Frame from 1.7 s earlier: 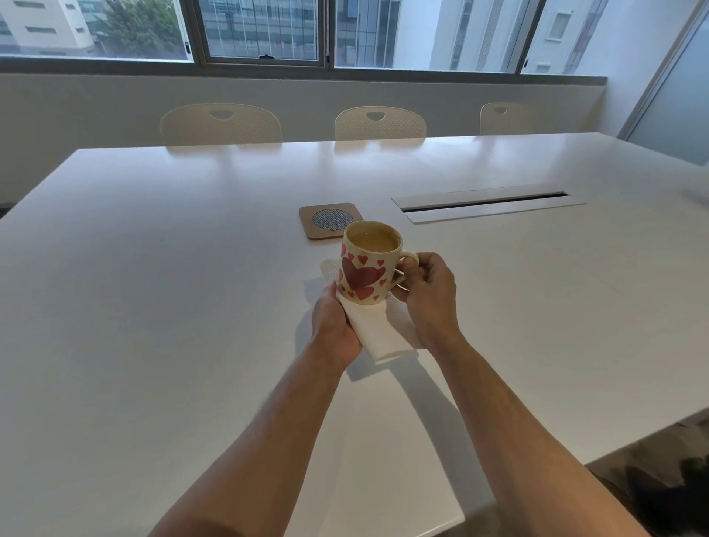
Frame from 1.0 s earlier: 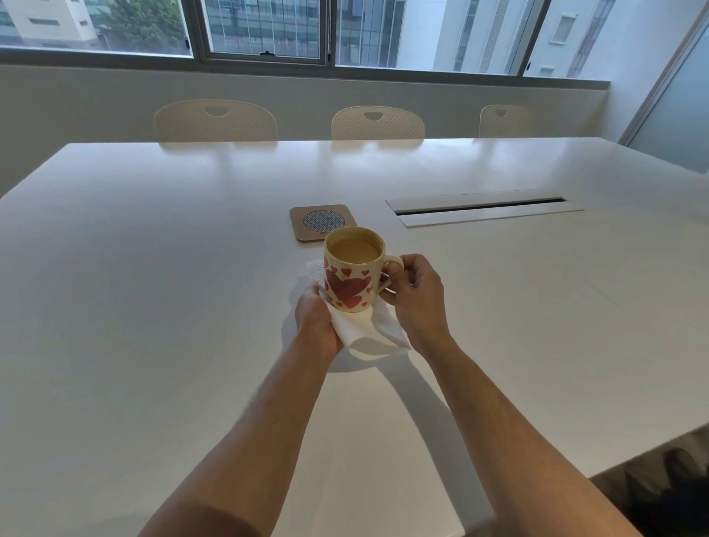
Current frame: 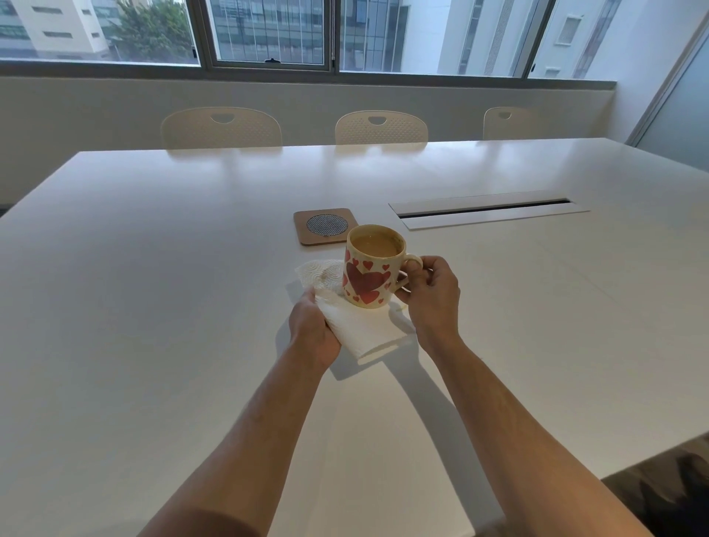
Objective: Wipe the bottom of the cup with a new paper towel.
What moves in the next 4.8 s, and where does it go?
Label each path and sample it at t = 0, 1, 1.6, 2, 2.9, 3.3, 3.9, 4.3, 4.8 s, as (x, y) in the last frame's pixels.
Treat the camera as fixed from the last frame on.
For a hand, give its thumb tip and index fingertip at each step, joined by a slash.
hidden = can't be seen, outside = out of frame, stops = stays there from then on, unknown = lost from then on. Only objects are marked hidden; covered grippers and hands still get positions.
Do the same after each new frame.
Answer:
cream mug with red hearts: (372, 267) (368, 249) (366, 257) (380, 262) (425, 273) (429, 270) (403, 262) (398, 272) (399, 272)
white paper towel: (354, 317) (369, 308) (363, 307) (340, 291) (314, 281) (351, 292) (356, 322) (345, 330) (344, 331)
left hand: (320, 290)/(339, 280) (349, 283)/(357, 275) (332, 275)/(358, 263) (317, 266)/(332, 259) (357, 281)/(357, 270) (400, 308)/(413, 295) (386, 347)/(401, 330) (377, 358)/(394, 340) (377, 359)/(395, 341)
right hand: (415, 262)/(411, 261) (410, 242)/(407, 242) (406, 249)/(404, 250) (420, 253)/(417, 255) (466, 269)/(462, 271) (470, 269)/(465, 270) (441, 259)/(437, 259) (433, 268)/(431, 269) (434, 270)/(431, 272)

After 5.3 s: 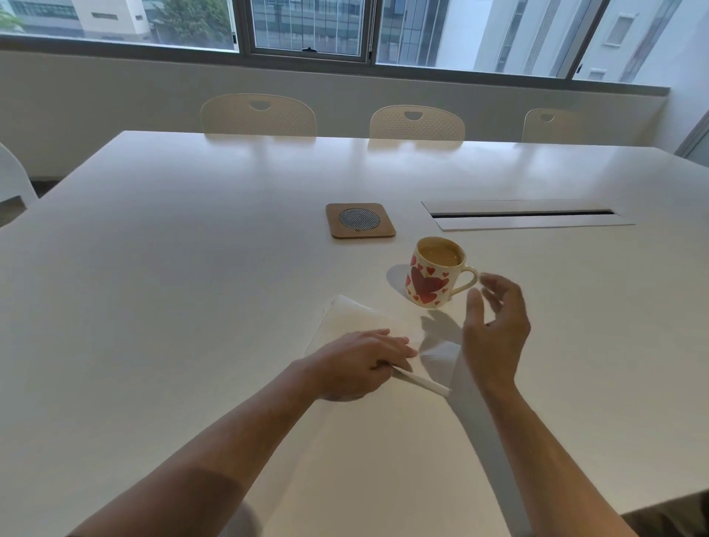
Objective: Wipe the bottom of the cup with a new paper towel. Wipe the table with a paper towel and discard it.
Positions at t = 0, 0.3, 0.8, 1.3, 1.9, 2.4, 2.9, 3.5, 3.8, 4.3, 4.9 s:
white paper towel: (374, 334) (362, 334) (361, 294) (275, 301) (309, 356) (341, 301) (265, 352) (373, 308) (345, 289) (256, 361) (291, 352)
left hand: (388, 362)/(412, 368) (353, 361)/(372, 362) (221, 319)/(221, 300) (204, 321)/(216, 304) (206, 322)/(214, 309) (212, 331)/(216, 309) (207, 338)/(212, 315) (208, 337)/(211, 314) (209, 337)/(213, 315) (201, 335)/(210, 317) (269, 355)/(265, 319)
right hand: (465, 295)/(472, 281) (368, 355)/(363, 320) (353, 313)/(350, 295) (271, 321)/(261, 305) (328, 371)/(312, 357) (333, 316)/(330, 302) (273, 375)/(260, 353) (374, 327)/(371, 311) (339, 307)/(337, 294) (264, 384)/(246, 369) (299, 378)/(294, 339)

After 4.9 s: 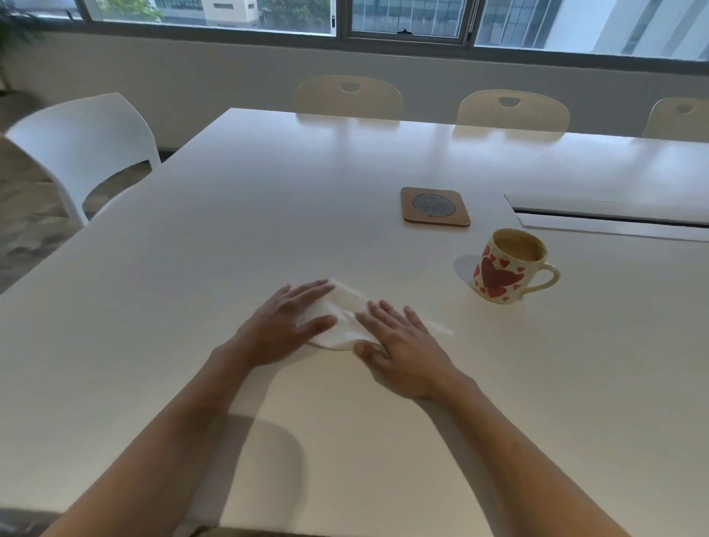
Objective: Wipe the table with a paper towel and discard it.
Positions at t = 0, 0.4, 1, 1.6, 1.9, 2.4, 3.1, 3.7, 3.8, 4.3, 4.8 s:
white paper towel: (351, 318) (327, 350) (165, 431) outside outside outside outside outside stops
left hand: (332, 316)/(332, 285) (333, 365)/(325, 343) (196, 407)/(149, 355) outside outside outside outside outside outside outside outside
right hand: (356, 342)/(356, 308) (351, 347)/(328, 339) (194, 384)/(175, 378) outside outside outside outside outside/(97, 528) outside outside outside

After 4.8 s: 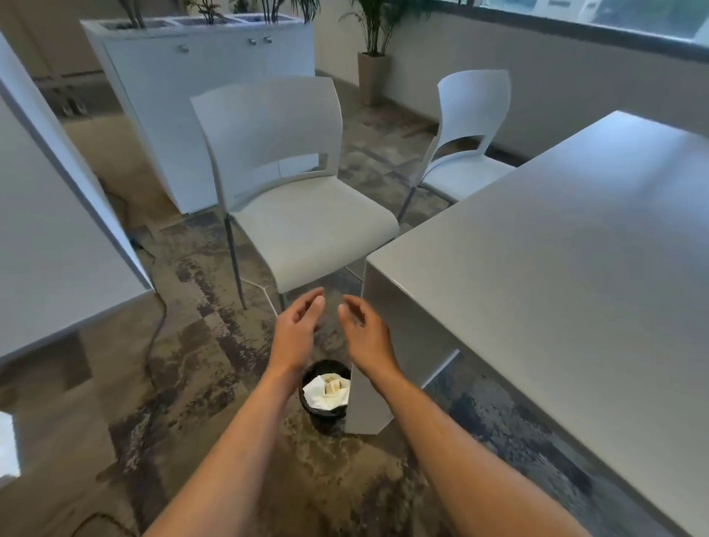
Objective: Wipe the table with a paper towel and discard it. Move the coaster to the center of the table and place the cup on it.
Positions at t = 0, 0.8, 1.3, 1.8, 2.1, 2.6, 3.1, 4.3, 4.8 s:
left hand: (322, 300)/(327, 289) (600, 313)/(594, 288) outside outside outside outside outside outside outside
right hand: (340, 307)/(340, 296) (655, 325)/(659, 308) outside outside outside outside outside outside outside

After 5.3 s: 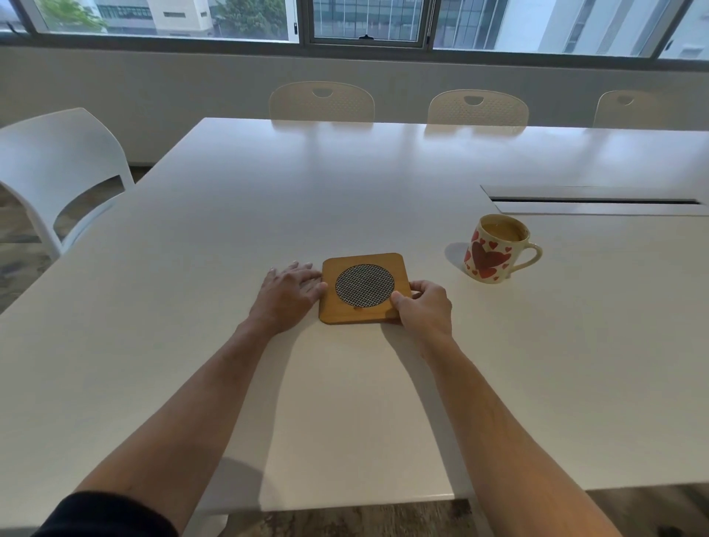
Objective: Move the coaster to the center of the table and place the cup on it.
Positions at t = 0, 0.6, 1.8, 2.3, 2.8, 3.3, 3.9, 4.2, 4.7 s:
cream mug with red hearts: (495, 249) (495, 249) (495, 249) (495, 248) (497, 249) (491, 246) (414, 253) (386, 259) (369, 264)
left hand: (324, 282)/(320, 270) (326, 286)/(320, 271) (350, 323)/(326, 274) stops
right hand: (394, 291)/(403, 285) (392, 295)/(405, 295) (539, 259)/(549, 260) (530, 251)/(529, 254) (537, 250)/(529, 254) (533, 248)/(523, 252) (454, 248)/(447, 252) (424, 249)/(417, 254) (408, 250)/(400, 257)

